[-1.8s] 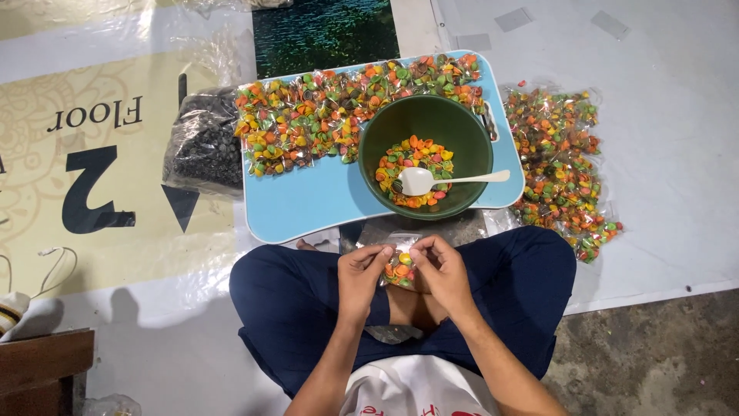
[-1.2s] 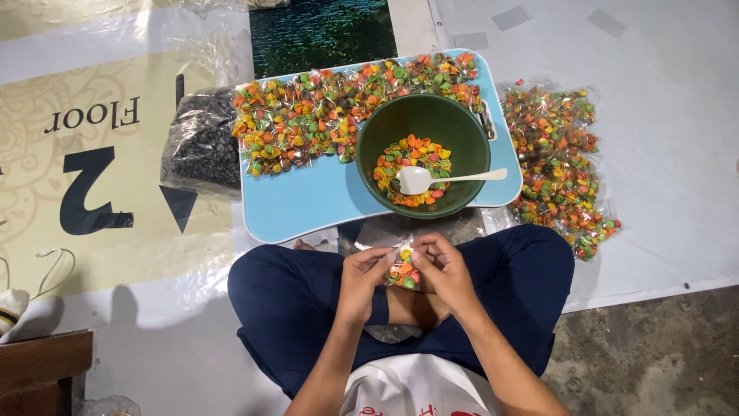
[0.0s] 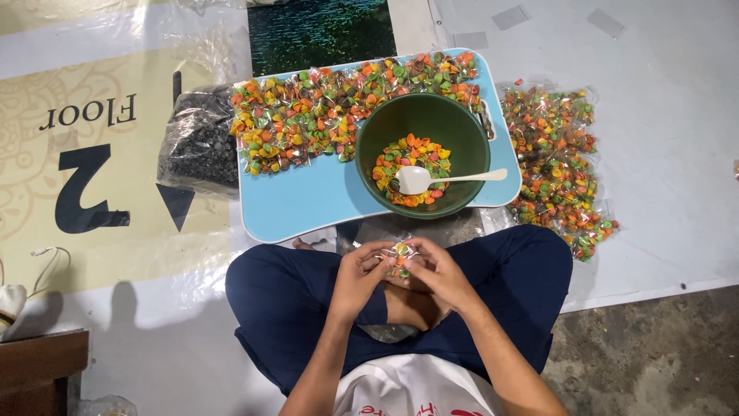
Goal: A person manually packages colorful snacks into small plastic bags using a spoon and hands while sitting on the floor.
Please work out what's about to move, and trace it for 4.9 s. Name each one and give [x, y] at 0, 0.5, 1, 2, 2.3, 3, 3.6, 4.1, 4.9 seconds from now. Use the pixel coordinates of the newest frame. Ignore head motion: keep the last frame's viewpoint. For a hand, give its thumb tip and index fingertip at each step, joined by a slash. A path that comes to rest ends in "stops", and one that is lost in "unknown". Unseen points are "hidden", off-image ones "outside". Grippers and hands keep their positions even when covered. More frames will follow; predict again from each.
small filled snack bag: [400, 260] [399, 260] [398, 261] [320, 222] [315, 167] [332, 107] hidden hidden hidden
left hand: [394, 262]/[393, 243] [391, 260]/[392, 238] [401, 283]/[394, 259] [318, 237]/[323, 227] [310, 236]/[316, 225] [321, 252]/[326, 247] [331, 257]/[337, 252] [336, 257]/[341, 250] [344, 259]/[348, 252]
right hand: [401, 267]/[399, 244] [407, 269]/[404, 245] [409, 269]/[405, 246] [319, 239]/[321, 204] [321, 180]/[316, 157] [334, 121]/[328, 106] [359, 272]/[361, 270] [403, 248]/[409, 230] [403, 244]/[408, 243]

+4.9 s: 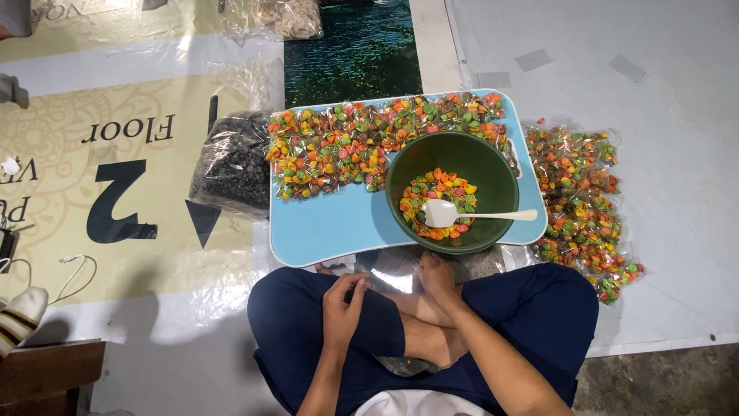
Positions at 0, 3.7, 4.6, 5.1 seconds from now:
small clear plastic bag: hidden [415, 296] [424, 283] [420, 275]
left hand: [365, 283]/[369, 276] [395, 284]/[396, 282] [412, 279]/[412, 274] [402, 267]/[405, 267]
right hand: [419, 268]/[424, 267] [373, 397]/[368, 379] [443, 287]/[435, 293] [444, 276]/[438, 282]

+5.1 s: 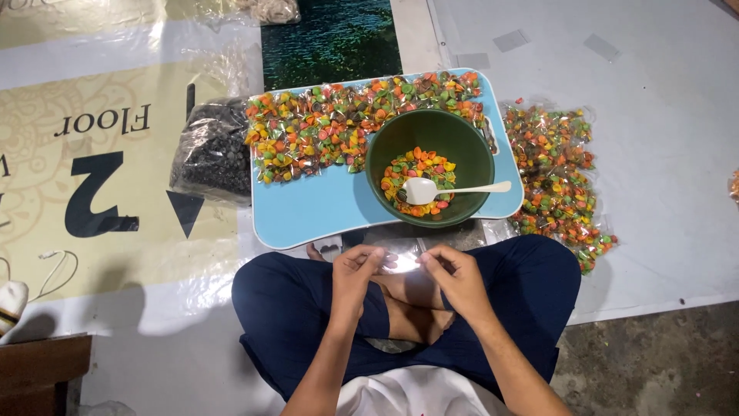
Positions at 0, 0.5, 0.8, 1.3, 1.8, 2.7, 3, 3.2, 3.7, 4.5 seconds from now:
left hand: [384, 251]/[386, 251] [381, 253]/[380, 244] [391, 257]/[380, 237] [387, 260]/[376, 233] [388, 257]/[377, 237] [385, 257]/[379, 241] [386, 260]/[376, 233] [381, 258]/[379, 242] [375, 252]/[379, 251] [386, 258]/[387, 250]
right hand: [424, 258]/[418, 264] [427, 249]/[423, 263] [416, 256]/[415, 266] [421, 254]/[415, 261] [420, 254]/[425, 242] [421, 252]/[410, 252] [412, 256]/[410, 258] [412, 257]/[410, 257] [432, 254]/[415, 248] [422, 256]/[423, 258]

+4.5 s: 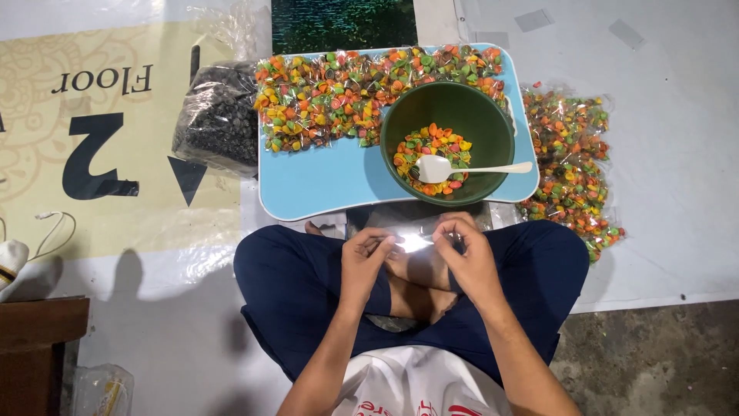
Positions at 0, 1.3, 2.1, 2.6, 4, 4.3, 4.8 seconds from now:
small clear plastic bag: [413, 239] [406, 243] [388, 239] [390, 236] [395, 217] [393, 223] [388, 229]
white plastic spoon: [471, 170] [471, 170] [470, 166] [465, 168] [486, 175] [511, 153] [495, 174]
left hand: [395, 240]/[395, 232] [386, 246]/[389, 243] [365, 240]/[370, 240] [362, 231]/[369, 233] [383, 210]/[391, 201] [376, 217]/[384, 208] [373, 228]/[378, 217]
right hand: [432, 239]/[434, 241] [525, 200]/[530, 204] [516, 157]/[505, 155] [515, 150]/[504, 152] [547, 175]/[536, 173] [560, 146]/[549, 144] [536, 155]/[525, 159]

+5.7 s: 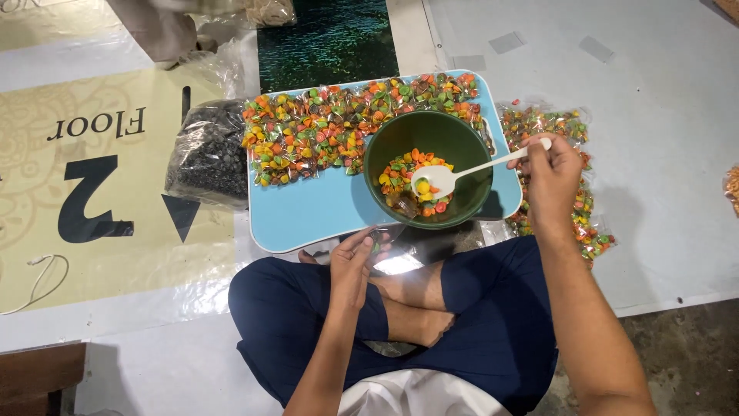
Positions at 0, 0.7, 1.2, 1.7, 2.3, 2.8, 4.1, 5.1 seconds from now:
small clear plastic bag: [385, 237] [392, 225] [385, 229] [380, 231] [377, 230] [375, 231] [389, 224] [351, 238]
white plastic spoon: [477, 169] [451, 192] [487, 165] [458, 187] [472, 182] [454, 187] [458, 176] [480, 167]
left hand: [370, 237]/[373, 225] [377, 234]/[382, 221] [371, 240]/[374, 225] [368, 241]/[369, 226] [363, 241]/[365, 227] [362, 244]/[362, 228] [384, 236]/[377, 214] [339, 231]/[342, 219]
right hand: [532, 145]/[523, 144] [500, 179]/[488, 175] [538, 159]/[528, 156] [501, 170]/[488, 171] [520, 166]/[510, 166] [498, 167]/[487, 169] [511, 152]/[500, 153] [519, 158]/[510, 157]

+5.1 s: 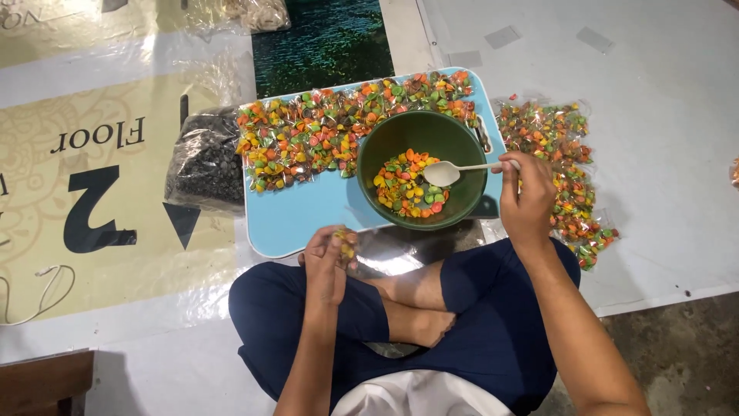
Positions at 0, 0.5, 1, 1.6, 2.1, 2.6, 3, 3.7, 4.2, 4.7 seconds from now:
small clear plastic bag: [346, 243] [356, 234] [368, 231] [375, 228] [380, 225] [376, 233] [367, 234] [365, 239] stops
white plastic spoon: [471, 168] [459, 185] [464, 179] [473, 166] [458, 177] [450, 184] [466, 183] [446, 192] [441, 188] [454, 183]
left hand: [334, 236]/[337, 224] [350, 237]/[344, 217] [362, 237]/[358, 225] [371, 237]/[366, 220] [377, 235]/[370, 218] [365, 235]/[365, 219] [371, 237]/[369, 215] [358, 238]/[360, 224] stops
right hand: [510, 158]/[500, 157] [501, 157]/[491, 163] [511, 155]/[503, 157] [528, 144]/[518, 145] [512, 150]/[499, 154] [507, 179]/[495, 178] [510, 169]/[501, 169] [490, 173]/[479, 176] [484, 170]/[472, 173] [503, 166]/[492, 166]

